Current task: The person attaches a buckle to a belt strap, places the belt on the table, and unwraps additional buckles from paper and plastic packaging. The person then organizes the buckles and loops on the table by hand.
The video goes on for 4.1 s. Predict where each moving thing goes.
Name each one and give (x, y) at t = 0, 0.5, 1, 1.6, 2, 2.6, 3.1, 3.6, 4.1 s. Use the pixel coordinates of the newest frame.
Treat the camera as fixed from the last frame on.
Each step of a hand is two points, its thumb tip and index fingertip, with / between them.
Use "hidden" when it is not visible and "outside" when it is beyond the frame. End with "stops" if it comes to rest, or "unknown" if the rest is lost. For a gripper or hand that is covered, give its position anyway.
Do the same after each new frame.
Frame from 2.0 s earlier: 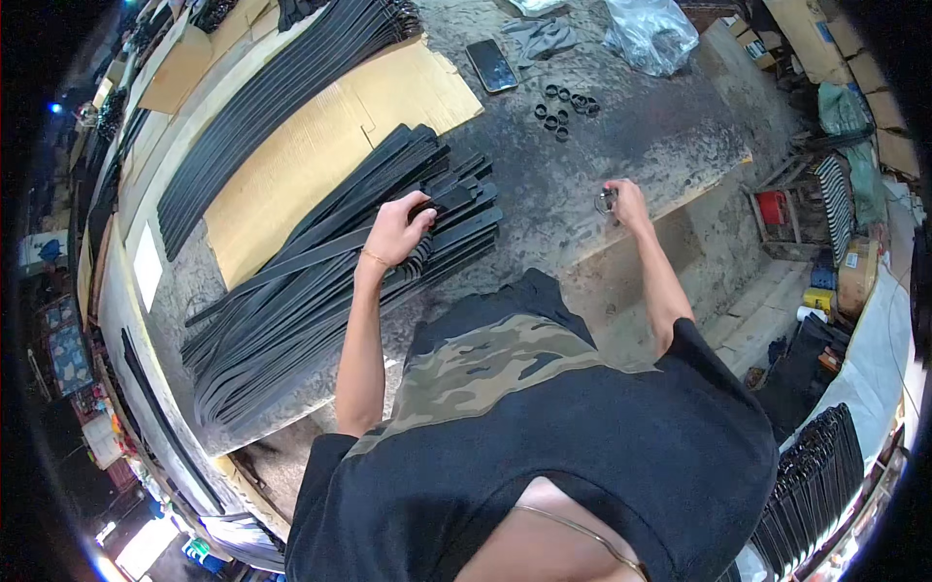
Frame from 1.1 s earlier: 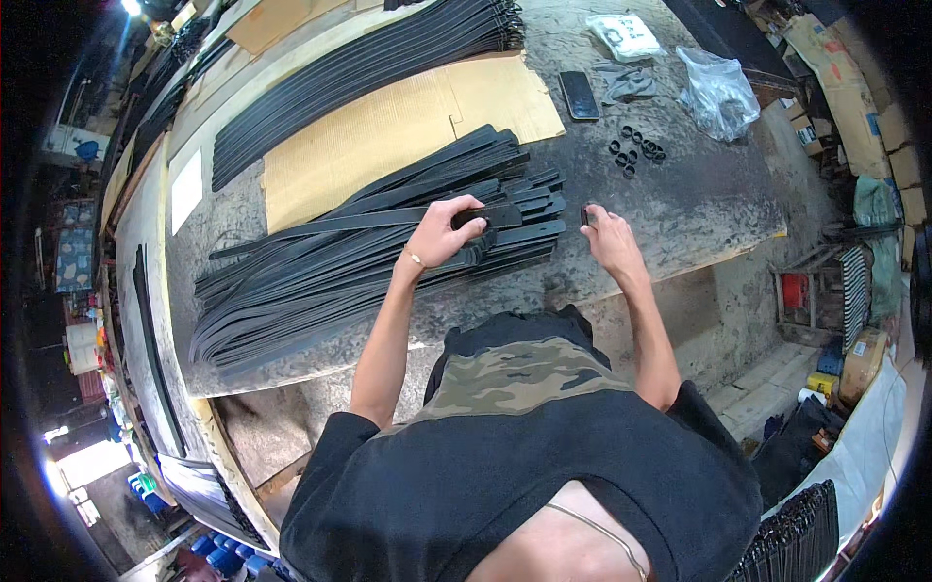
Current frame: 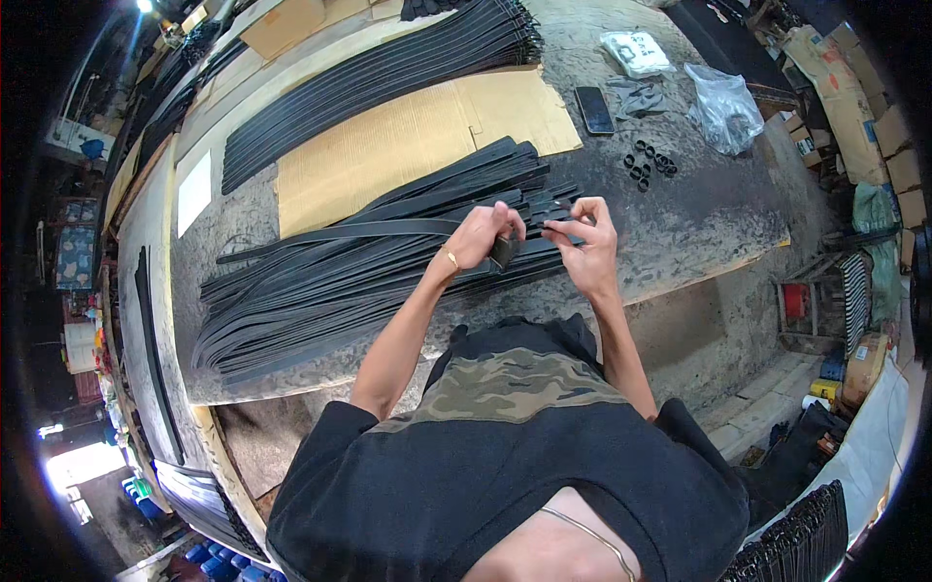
metal belt buckle: (568, 224) (538, 224) (550, 220) (545, 228) (565, 231) (562, 216) (552, 223) (545, 219) (558, 208)
left hand: (519, 216)/(517, 237) (523, 224)/(511, 234) (505, 171)/(510, 177) (521, 193)/(522, 201) (534, 225)/(519, 229) (540, 229)/(522, 228) (541, 233)/(538, 233) (527, 220)/(525, 225) (533, 233)/(565, 196)
right hand: (551, 239)/(552, 223) (531, 245)/(534, 229) (546, 217)/(544, 221) (536, 237)/(535, 239) (561, 232)/(552, 233) (571, 223)/(572, 214) (562, 227)/(562, 220) (542, 226)/(553, 205) (567, 207)/(564, 193)

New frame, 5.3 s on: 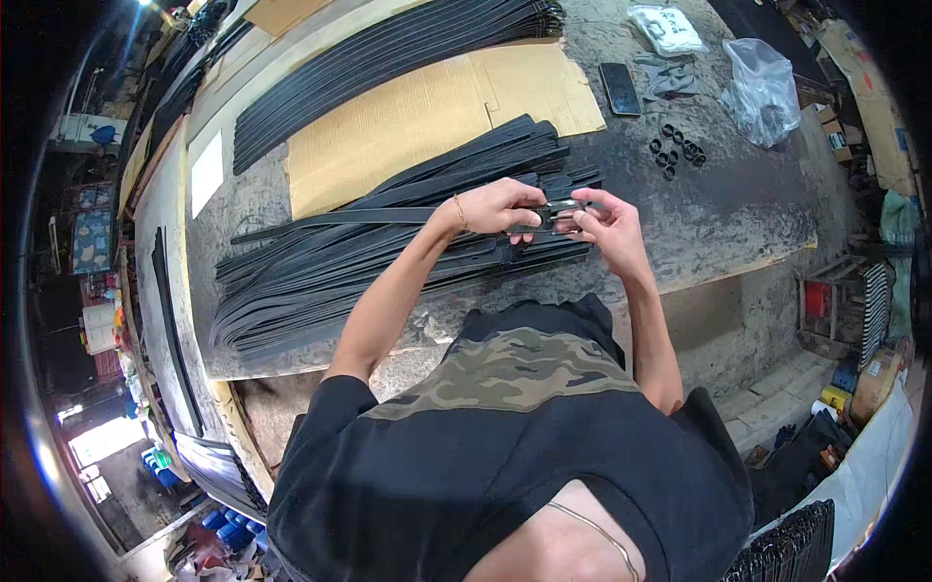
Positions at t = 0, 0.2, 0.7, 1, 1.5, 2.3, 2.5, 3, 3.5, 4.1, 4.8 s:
black belt strap: (379, 215) (382, 217) (384, 226) (396, 228) (408, 222) (424, 215) (420, 223) (404, 278) (411, 300) (400, 287) (396, 258)
metal belt buckle: (568, 208) (573, 212) (579, 218) (584, 217) (588, 210) (571, 258) (571, 279) (547, 346) (538, 369) (525, 362) (528, 327)
left hand: (540, 221)/(542, 222) (545, 224)/(550, 226) (564, 241)/(551, 240) (573, 242)/(565, 241) (567, 227)/(551, 215) (549, 245)/(564, 244) (547, 263)/(561, 260) (527, 327)/(536, 330) (517, 362)/(524, 354) (516, 354)/(524, 357) (518, 316)/(509, 309)
right hand: (577, 213)/(574, 194) (563, 223)/(560, 210) (571, 229)/(569, 223) (579, 232)/(575, 227) (578, 219)/(575, 216) (570, 270)/(569, 277) (569, 294)/(570, 305) (522, 321)/(525, 327) (500, 350)/(516, 354) (494, 333)/(502, 338) (500, 307)/(496, 320)

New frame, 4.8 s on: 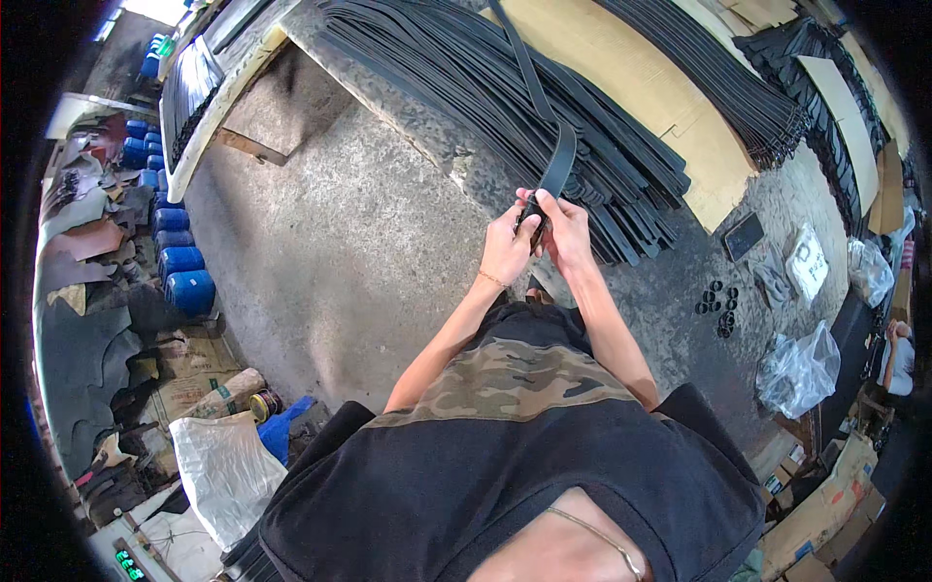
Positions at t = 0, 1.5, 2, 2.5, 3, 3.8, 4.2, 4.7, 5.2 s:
black belt strap: (533, 87) (558, 97) (594, 78) (626, 62) (651, 57) (643, 48) (640, 44) (661, 57) (660, 58)
metal belt buckle: (530, 233) (635, 241) (713, 277) (782, 208) (796, 181) (785, 179) (782, 183) (783, 166) (778, 166)
left hand: (535, 219)/(534, 210) (552, 157)/(593, 175) outside outside outside outside outside stops
right hand: (539, 196)/(521, 201) (625, 204)/(613, 214) (726, 264)/(725, 266) (778, 196)/(784, 208) (787, 170)/(794, 183) (785, 172)/(800, 195) (778, 182)/(789, 197) (794, 167)/(800, 173) (780, 166)/(777, 173)

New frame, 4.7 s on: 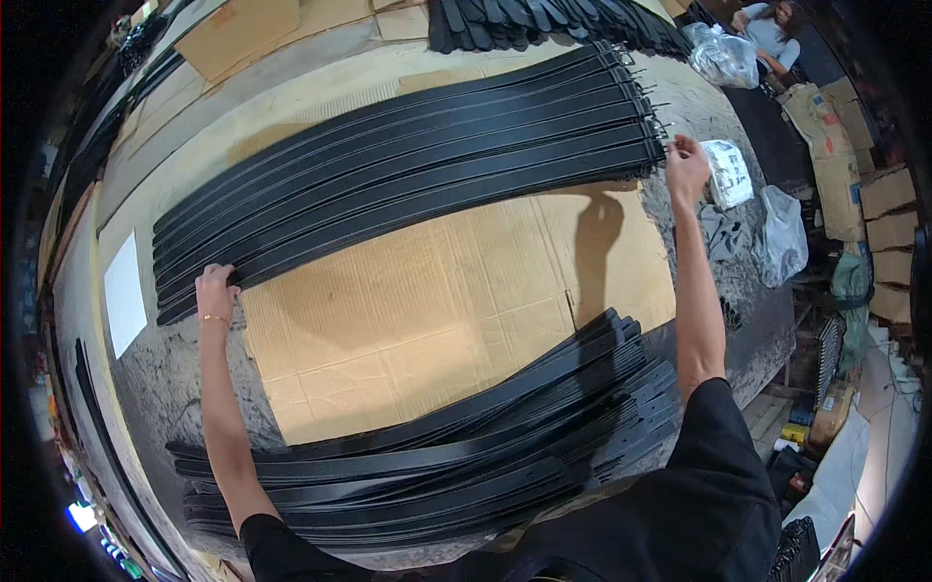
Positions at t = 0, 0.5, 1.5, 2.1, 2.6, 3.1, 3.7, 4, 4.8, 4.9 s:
black belt strap: (425, 202) (420, 199) (412, 199) (435, 195) (453, 186) (441, 196) stops
metal belt buckle: (660, 154) (648, 154) (642, 161) (653, 166) stops
plastic packet of paper-wrapped buckles: (728, 173) (728, 173) (728, 173) (728, 173) (728, 173) (728, 173) (728, 173) (724, 168) (805, 293) (796, 319)
left hand: (233, 292)/(230, 270) (231, 294)/(228, 270) (255, 286)/(243, 268) (634, 163)/(636, 142) (632, 165)/(642, 143) (634, 166)/(632, 142) (685, 372)/(675, 357) (679, 375)/(666, 358) (702, 364)/(706, 340) (715, 357)/(727, 337)
right hand: (670, 142)/(677, 137) (652, 152)/(648, 156) (653, 176)/(656, 174) (619, 232)/(627, 231) (615, 232)/(621, 231) (615, 234)/(622, 233) (683, 201)/(688, 193) (702, 186)/(712, 167) (808, 286)/(802, 291) (800, 314)/(795, 316)

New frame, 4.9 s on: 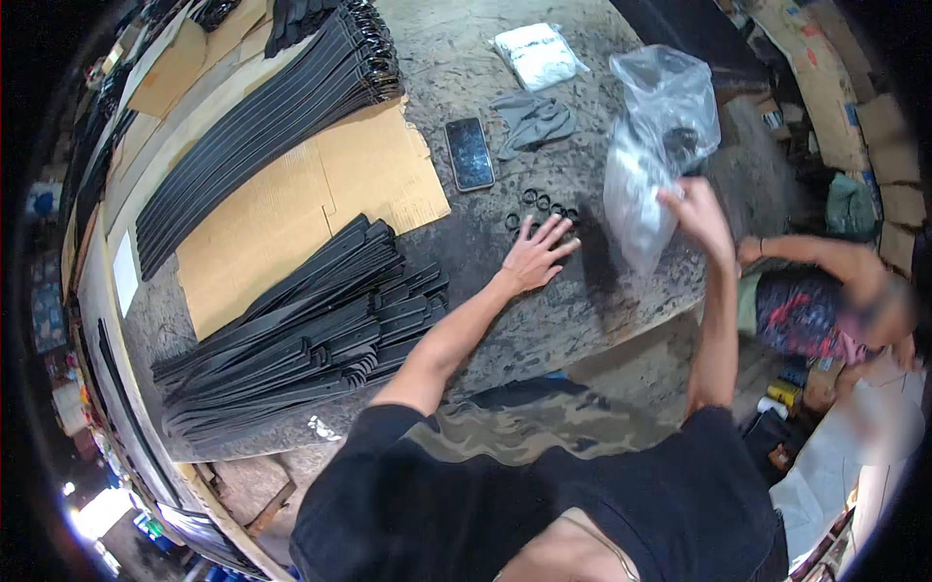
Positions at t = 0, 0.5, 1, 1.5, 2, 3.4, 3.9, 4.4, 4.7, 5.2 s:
plastic packet of paper-wrapped buckles: (638, 196) (586, 266) (568, 298) (527, 324) (507, 318) (498, 313) (503, 313) (493, 312) (498, 312) (503, 312)
left hand: (559, 265)/(571, 238) (566, 268)/(552, 263) (543, 285)/(541, 274) (507, 319)/(505, 311) (474, 318)/(472, 308) (481, 307)/(469, 297) (473, 289)/(468, 290) (474, 288)/(468, 286) (494, 298)/(473, 278) (501, 302)/(478, 282)
right hand: (659, 193)/(663, 200) (577, 300)/(590, 287) (556, 261)/(545, 245) (545, 324)/(539, 313) (534, 303)/(533, 293) (486, 293)/(484, 287) (531, 290)/(524, 279) (506, 293)/(505, 289) (501, 286)/(502, 281) (510, 297)/(509, 293)

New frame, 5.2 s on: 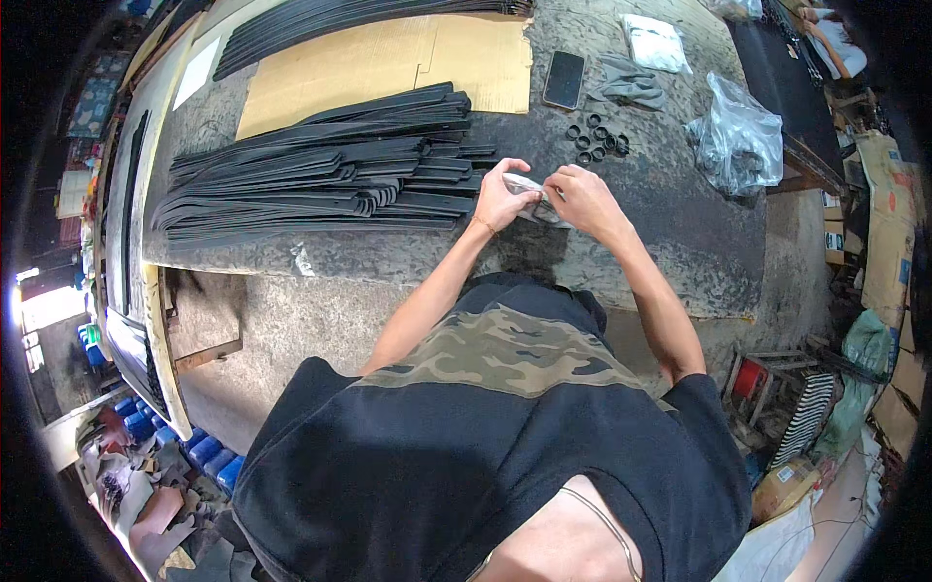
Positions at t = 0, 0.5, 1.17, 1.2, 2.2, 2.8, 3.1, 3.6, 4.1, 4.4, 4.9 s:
right hand: (551, 191)/(552, 189) (553, 169)/(558, 168) (551, 184)/(554, 182) (552, 182)/(555, 180) (548, 180)/(557, 180) (541, 172)/(546, 170) (547, 173)/(545, 173) (554, 181)/(557, 176) (553, 187)/(558, 183) (554, 180)/(559, 176) (566, 179)/(571, 177)

